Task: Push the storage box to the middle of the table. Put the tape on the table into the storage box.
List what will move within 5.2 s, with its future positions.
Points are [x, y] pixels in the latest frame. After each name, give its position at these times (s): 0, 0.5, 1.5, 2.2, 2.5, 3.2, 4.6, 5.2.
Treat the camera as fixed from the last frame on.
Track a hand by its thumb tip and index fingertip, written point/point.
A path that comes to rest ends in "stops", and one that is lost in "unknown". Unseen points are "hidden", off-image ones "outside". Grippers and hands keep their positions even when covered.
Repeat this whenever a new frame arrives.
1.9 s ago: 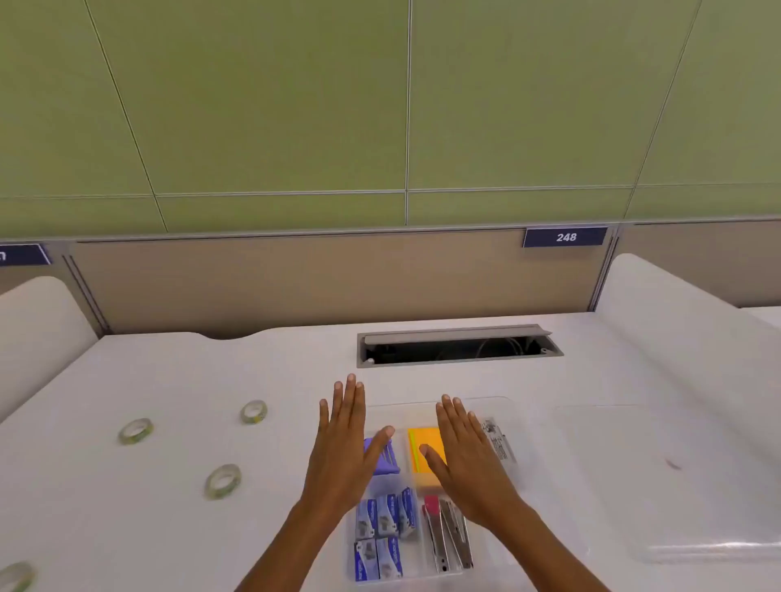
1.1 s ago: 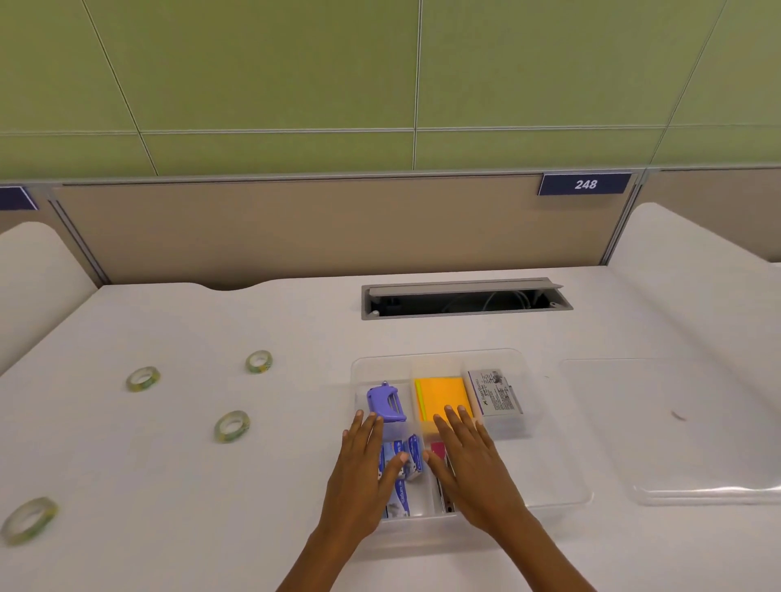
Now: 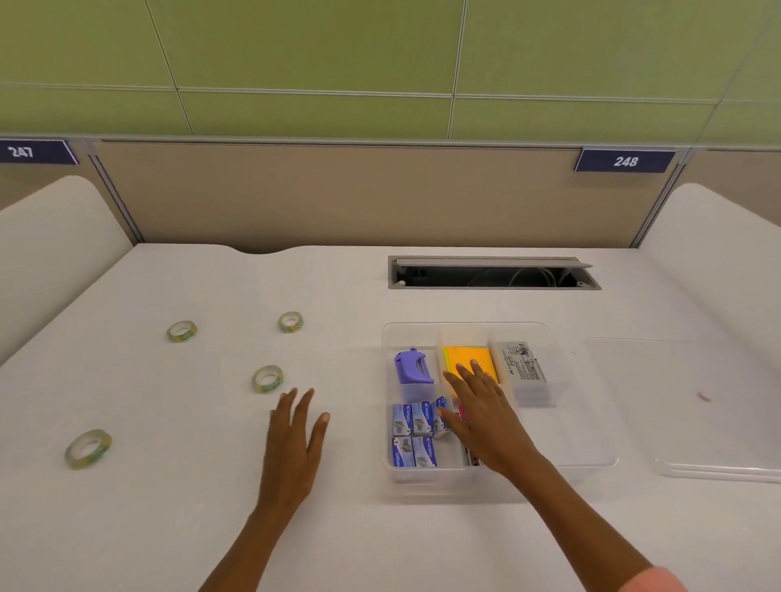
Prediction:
small clear tape roll: [267, 378] [267, 378] [299, 402] [433, 372] [535, 388] [535, 418] [533, 414] [526, 418]
left hand: [319, 418]/[306, 390] [265, 421]/[249, 423] [266, 423]/[250, 418] [378, 392]/[361, 362] [420, 409]/[396, 370] [421, 415]/[394, 372] [418, 409]/[392, 367] [318, 393]/[294, 380]
right hand: [431, 404]/[440, 366] [319, 403]/[315, 373] [291, 409]/[302, 397] [430, 385]/[442, 350] [522, 400]/[537, 368] [525, 427]/[531, 419] [533, 414]/[530, 399] [404, 357]/[399, 344]

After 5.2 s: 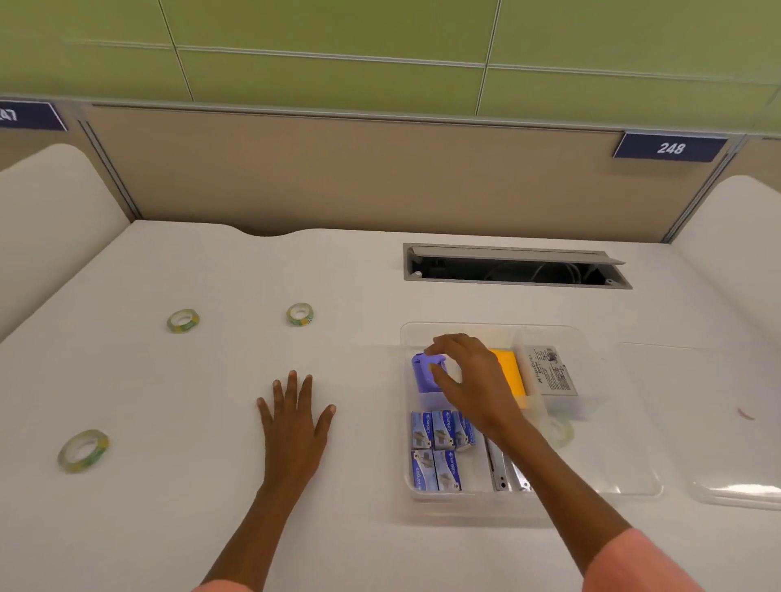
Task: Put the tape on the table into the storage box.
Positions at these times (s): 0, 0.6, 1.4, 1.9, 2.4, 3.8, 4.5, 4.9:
small clear tape roll: [300, 314] [300, 314] [332, 367] [421, 365] [580, 434] [576, 471] [568, 470] [568, 470]
left hand: [333, 399]/[306, 381] [324, 403]/[299, 382] [324, 406]/[298, 390] [384, 388]/[357, 357] [478, 424]/[448, 375] [471, 421]/[443, 378] [482, 427]/[444, 378] [464, 411]/[441, 371]
right hand: [430, 365]/[424, 350] [315, 347]/[312, 315] [326, 375]/[333, 360] [408, 387]/[421, 341] [573, 457]/[584, 419] [580, 467]/[580, 443] [593, 453]/[576, 430] [569, 426]/[552, 403]

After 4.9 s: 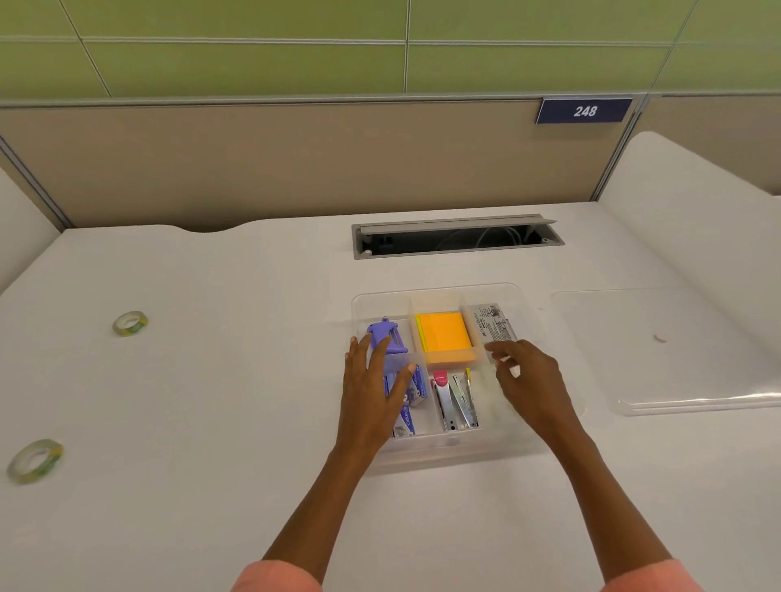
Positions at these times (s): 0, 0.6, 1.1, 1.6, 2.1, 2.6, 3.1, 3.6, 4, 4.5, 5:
small clear tape roll: [35, 460] [35, 460] [35, 460] [51, 457] [168, 435] [286, 383] [521, 352] [527, 374] stops
left hand: [410, 365]/[387, 333] [176, 450]/[155, 429] [47, 495]/[23, 509] [51, 494]/[22, 500] [73, 496]/[41, 491] [228, 408]/[209, 383] [419, 381]/[402, 344] [423, 391]/[406, 353] [425, 390]/[407, 354] [424, 391]/[404, 353] [397, 377]/[378, 340]
right hand: [503, 365]/[488, 347] [262, 388]/[240, 382] [118, 446]/[87, 428] [86, 463]/[50, 447] [158, 450]/[174, 428] [271, 405]/[279, 355] [510, 374]/[522, 340] [522, 390]/[525, 356] [525, 389]/[528, 361] [522, 387]/[526, 356] [475, 354]/[470, 325]

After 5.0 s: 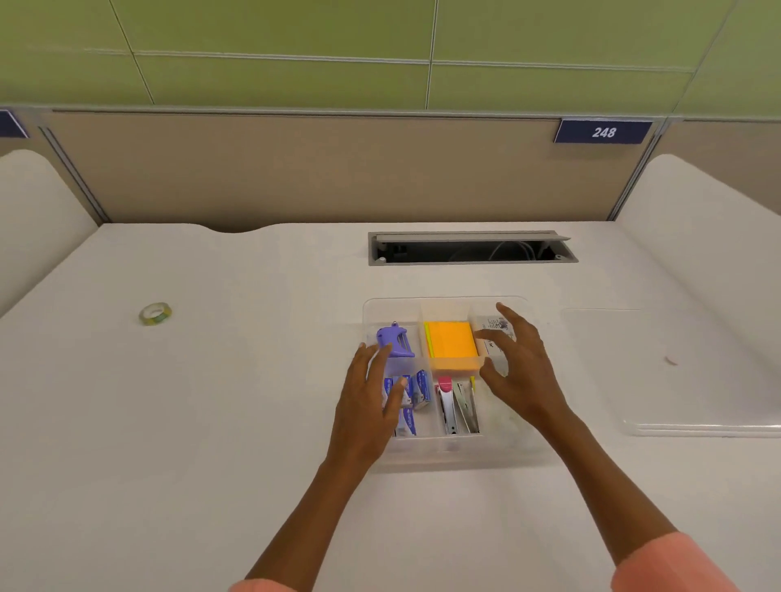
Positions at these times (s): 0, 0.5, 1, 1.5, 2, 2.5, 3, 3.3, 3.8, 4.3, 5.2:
small clear tape roll: [155, 314] [155, 314] [155, 314] [155, 314] [165, 320] [231, 362] [346, 342] [483, 348] [543, 405] [541, 414] [540, 418]
left hand: [401, 378]/[385, 342] [256, 386]/[237, 358] [179, 398]/[150, 384] [173, 390]/[138, 378] [174, 390]/[136, 377] [166, 391]/[142, 384] [318, 365]/[305, 342] [413, 367]/[403, 336] [433, 376]/[415, 339] [433, 379]/[415, 342] [530, 409]/[519, 396]
right hand: [479, 362]/[476, 333] [314, 365]/[299, 344] [236, 364]/[223, 333] [169, 349]/[158, 320] [157, 347]/[158, 318] [228, 371]/[230, 361] [335, 356]/[340, 320] [473, 365]/[488, 329] [532, 418]/[545, 395] [532, 427]/[551, 405] [543, 406]/[528, 403]

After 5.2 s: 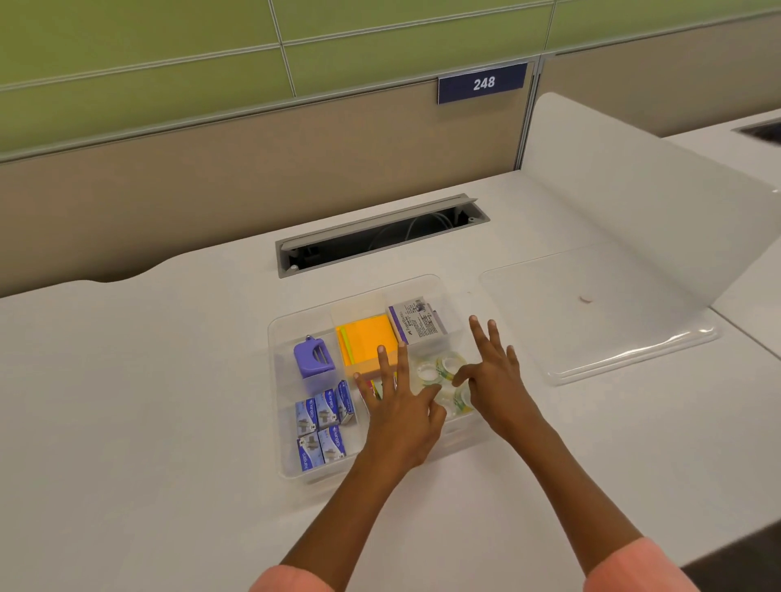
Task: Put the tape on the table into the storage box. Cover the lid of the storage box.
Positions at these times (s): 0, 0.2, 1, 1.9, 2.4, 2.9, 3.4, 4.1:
clear plastic lid with red dot: [587, 304] [587, 304] [587, 304] [587, 304] [582, 301] [460, 205] [365, 293] [380, 345]
left hand: [445, 396]/[441, 381] [445, 398]/[442, 382] [451, 398]/[442, 384] [456, 403]/[429, 354] [429, 395]/[402, 346] [385, 362]/[359, 325] [223, 356]/[242, 354] [281, 429]/[267, 406]
right hand: [467, 384]/[452, 384] [462, 385]/[448, 380] [464, 388]/[452, 386] [539, 367]/[546, 369] [550, 361]/[555, 361] [543, 243]/[545, 237] [460, 315]/[464, 303] [492, 371]/[496, 367]

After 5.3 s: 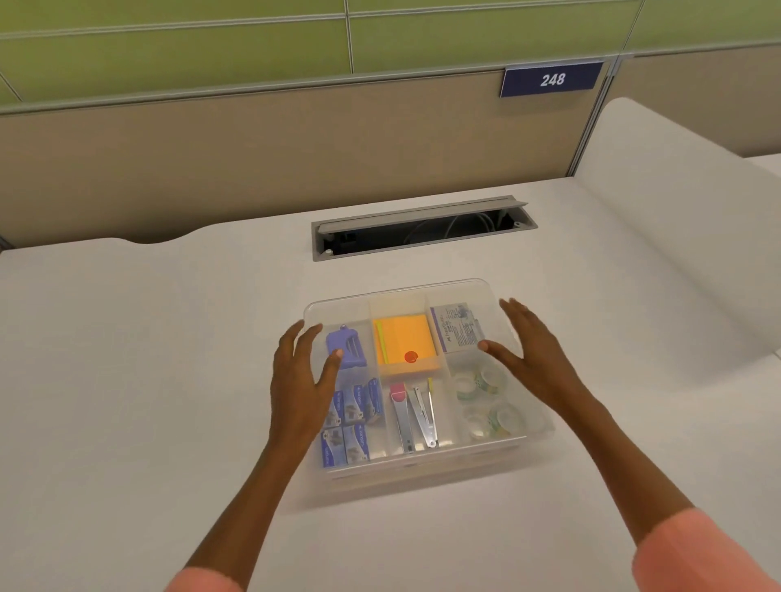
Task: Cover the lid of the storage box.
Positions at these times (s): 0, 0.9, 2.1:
left hand: [338, 349]/[320, 322] [354, 319]/[334, 291] [359, 394]/[312, 355]
right hand: [480, 343]/[502, 300] [443, 312]/[459, 275] [469, 369]/[508, 325]

